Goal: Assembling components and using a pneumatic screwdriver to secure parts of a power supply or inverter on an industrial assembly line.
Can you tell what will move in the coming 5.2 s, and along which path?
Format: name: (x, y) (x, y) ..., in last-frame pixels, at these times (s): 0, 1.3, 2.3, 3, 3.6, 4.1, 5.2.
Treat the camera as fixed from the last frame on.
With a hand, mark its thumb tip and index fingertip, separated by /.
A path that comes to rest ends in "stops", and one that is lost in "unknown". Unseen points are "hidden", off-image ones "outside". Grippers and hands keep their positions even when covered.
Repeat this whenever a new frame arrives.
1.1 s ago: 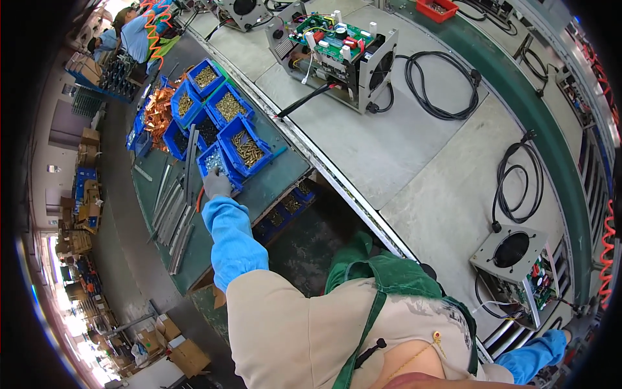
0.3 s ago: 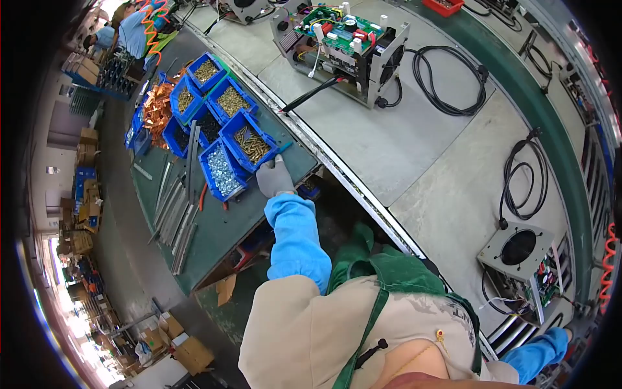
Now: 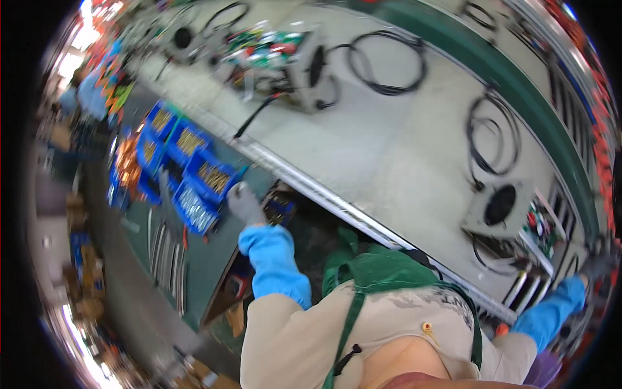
silver pneumatic screwdriver: (603, 251) (585, 314) (578, 326) (574, 284) (557, 252) (554, 256) (593, 303)
small metal screw: hidden (548, 271) (562, 289) (544, 301) hidden hidden hidden
yellow-green ground wire: hidden hidden (515, 263) (535, 252) hidden hidden hidden
left hand: (239, 187)/(238, 187) (547, 269)/(548, 266) (505, 271)/(504, 265) (527, 262)/(522, 261) (529, 266)/(524, 260) (543, 256)/(545, 249) (542, 257)/(547, 260)

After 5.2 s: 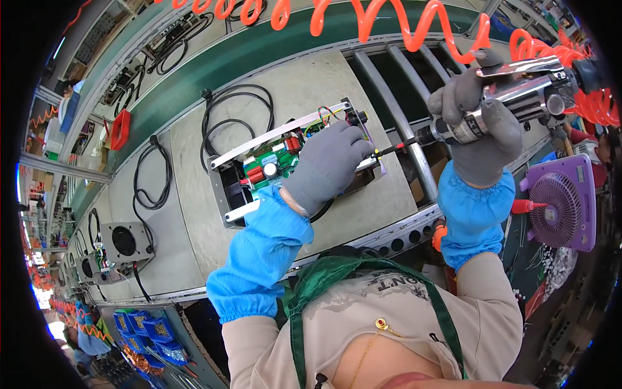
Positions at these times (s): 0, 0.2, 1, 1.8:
silver pneumatic screwdriver: (505, 105) (498, 102) (477, 99) (457, 91)
right hand: (494, 105)/(471, 45) (486, 104)/(459, 46) (429, 142)/(406, 77) (424, 104)/(407, 50)

